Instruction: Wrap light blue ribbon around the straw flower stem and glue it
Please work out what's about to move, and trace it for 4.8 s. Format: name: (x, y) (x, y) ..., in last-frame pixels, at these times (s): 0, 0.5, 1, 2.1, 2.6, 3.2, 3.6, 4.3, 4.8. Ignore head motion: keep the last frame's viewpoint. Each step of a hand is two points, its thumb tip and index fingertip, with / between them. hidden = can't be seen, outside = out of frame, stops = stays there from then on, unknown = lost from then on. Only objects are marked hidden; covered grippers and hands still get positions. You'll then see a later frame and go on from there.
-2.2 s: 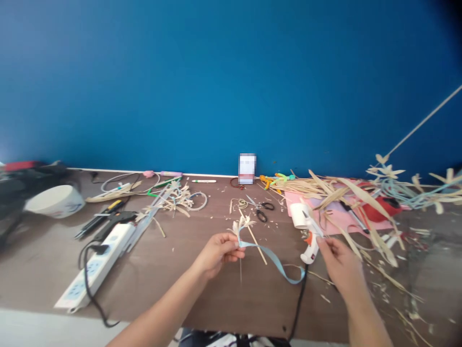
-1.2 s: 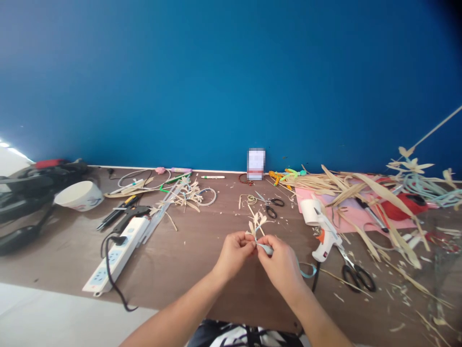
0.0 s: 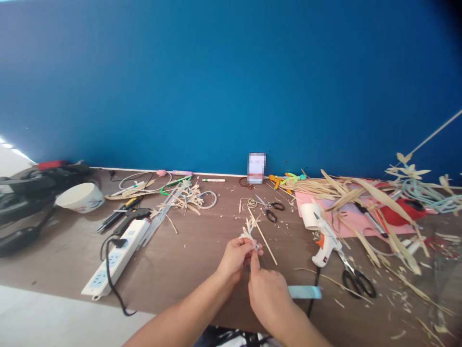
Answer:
straw flower on a thin stem: (250, 230) (246, 227) (245, 231) (260, 239) (258, 239) (268, 261) (268, 259) (256, 214) (254, 208)
light blue ribbon: (302, 292) (302, 308) (266, 248) (285, 307) (254, 259) (264, 264) (292, 292) (281, 259) (266, 232)
left hand: (257, 243)/(255, 245) (255, 239)/(256, 239) (254, 247)/(253, 248) (257, 257)/(261, 258) (254, 256)/(257, 256) (261, 270)/(263, 272) (261, 267)/(262, 271) (256, 226)/(254, 226) (252, 218)/(254, 217)
right hand: (259, 279)/(253, 249) (267, 284)/(254, 249) (287, 255)/(264, 235) (259, 264)/(259, 260) (257, 260)/(256, 256) (257, 270)/(261, 266) (258, 269)/(262, 265) (254, 226)/(257, 229) (254, 218)/(254, 221)

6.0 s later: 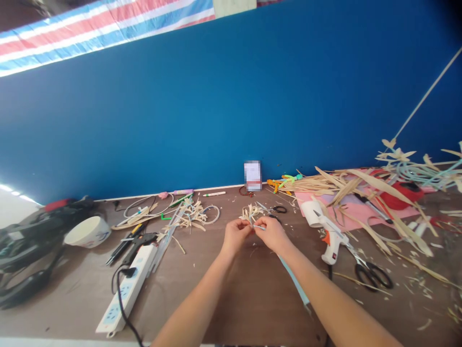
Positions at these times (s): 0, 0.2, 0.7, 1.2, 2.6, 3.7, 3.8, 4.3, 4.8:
straw flower on a thin stem: (252, 214) (254, 215) (256, 216) (250, 215) (256, 225) (259, 228) (259, 228) (258, 226) (255, 225)
light blue ribbon: (292, 277) (286, 279) (277, 281) (279, 281) (292, 273) (258, 238) (257, 239) (289, 275) (289, 277)
left hand: (253, 226)/(252, 227) (253, 228)/(254, 229) (252, 230)/(255, 230) (252, 228)/(253, 228) (257, 239)/(257, 239) (258, 240)/(256, 241) (258, 241)/(256, 241) (257, 240)/(256, 238) (255, 237)/(253, 237)
right hand: (256, 228)/(255, 229) (256, 228)/(257, 230) (256, 229)/(257, 230) (256, 231)/(252, 231) (256, 239)/(258, 241) (258, 242)/(261, 246) (257, 243)/(261, 246) (255, 240)/(258, 242) (255, 239)/(256, 242)

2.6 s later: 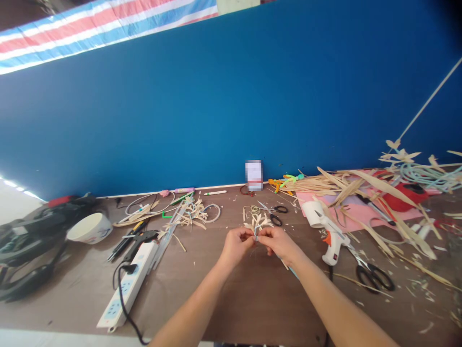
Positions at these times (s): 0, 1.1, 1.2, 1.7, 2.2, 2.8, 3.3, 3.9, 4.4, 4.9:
light blue ribbon: (292, 273) (259, 238) (258, 238) (290, 275) (290, 276) (255, 239) (266, 241) stops
right hand: (256, 238)/(258, 240) (259, 242)/(262, 245) (258, 242)/(261, 245) (255, 239)/(259, 241) (255, 239)/(257, 242) (256, 237)/(257, 243) (260, 241)/(260, 243) (260, 245)/(263, 246) (260, 246)/(265, 248) (260, 244)/(258, 248)

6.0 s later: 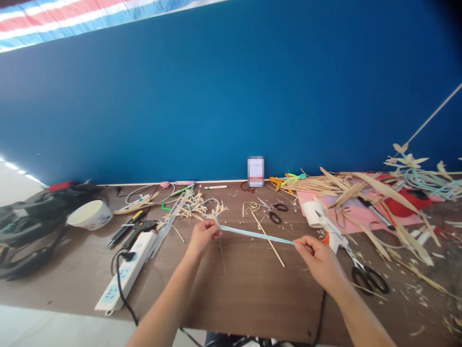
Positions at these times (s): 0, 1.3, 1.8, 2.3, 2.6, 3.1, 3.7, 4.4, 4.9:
straw flower on a thin stem: (216, 215) (246, 231) (250, 232) (250, 234) (254, 235) (251, 236) stops
light blue ribbon: (257, 235) (288, 238) (289, 245) (309, 275) (304, 250) (302, 262) (308, 261) (302, 249) (295, 243)
left hand: (220, 226)/(218, 228) (252, 246)/(251, 246) (255, 248)/(254, 247) stops
right hand: (294, 245)/(292, 250) (253, 246)/(252, 248) (254, 246)/(254, 252) (257, 247)/(261, 253) (256, 249)/(260, 255) (256, 251)/(258, 259) (258, 253)/(258, 251) (257, 252)/(258, 255) (255, 253)/(257, 256)

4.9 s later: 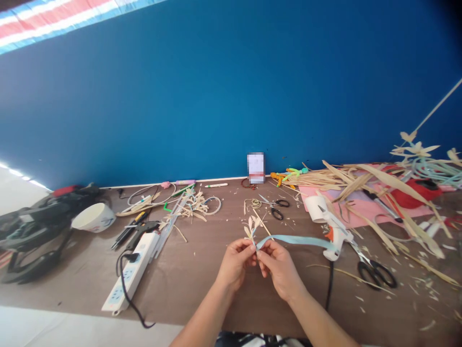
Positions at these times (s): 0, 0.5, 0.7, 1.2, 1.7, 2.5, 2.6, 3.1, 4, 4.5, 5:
straw flower on a thin stem: (251, 230) (252, 231) (257, 232) (252, 233) (250, 232) (248, 231) (248, 231) (248, 231) (247, 234) (245, 234) (241, 235)
light blue ribbon: (297, 240) (305, 257) (301, 270) (294, 252) (294, 251) (292, 248) (291, 247) (287, 243) (295, 256) (301, 255) (295, 258)
right hand: (257, 251)/(259, 254) (258, 248)/(259, 254) (261, 243)/(261, 253) (261, 245)/(261, 251) (261, 247)/(260, 252) (261, 252)/(259, 254) (261, 253)/(260, 254) (259, 252)/(258, 250) (255, 251)/(260, 255) (257, 251)/(261, 258) (254, 255)/(259, 260)

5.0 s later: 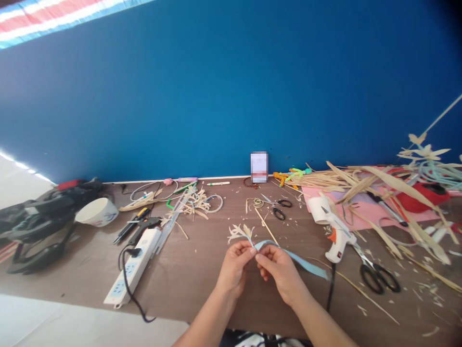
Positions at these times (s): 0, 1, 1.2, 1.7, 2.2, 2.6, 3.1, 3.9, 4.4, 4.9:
straw flower on a thin stem: (243, 234) (246, 230) (249, 229) (250, 230) (247, 232) (251, 229) (259, 232) (248, 233) stops
light blue ribbon: (297, 258) (299, 258) (301, 263) (299, 265) (297, 261) (296, 252) (298, 258) (296, 244) (295, 250) (297, 241)
right hand: (256, 254)/(261, 259) (259, 253)/(262, 261) (260, 254)/(261, 259) (261, 254)/(260, 261) (261, 254)/(259, 261) (258, 253)/(258, 261) (265, 245)/(265, 251) (268, 245)/(269, 251) (264, 255)/(262, 251) (274, 253)/(274, 256)

